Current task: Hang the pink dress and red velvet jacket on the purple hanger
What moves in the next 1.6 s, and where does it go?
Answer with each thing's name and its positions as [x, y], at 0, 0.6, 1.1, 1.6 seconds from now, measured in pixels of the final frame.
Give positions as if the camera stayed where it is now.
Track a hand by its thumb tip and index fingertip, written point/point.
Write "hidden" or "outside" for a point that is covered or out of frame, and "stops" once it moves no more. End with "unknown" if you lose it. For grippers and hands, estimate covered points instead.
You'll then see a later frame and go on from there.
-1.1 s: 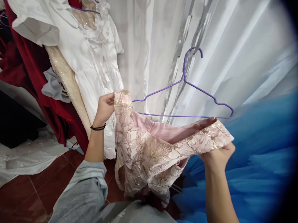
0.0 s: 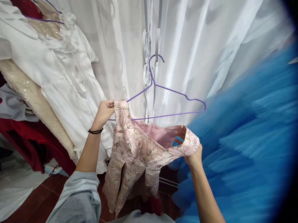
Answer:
pink floral dress: [139, 156] [158, 147] [155, 147] [152, 144]
left hand: [124, 107]/[122, 105] [116, 106]/[118, 104] [114, 110]/[119, 105] [122, 102]/[122, 102]
right hand: [180, 137]/[183, 127] [206, 113]/[207, 107] [188, 107]/[194, 109] [184, 101]/[183, 105]

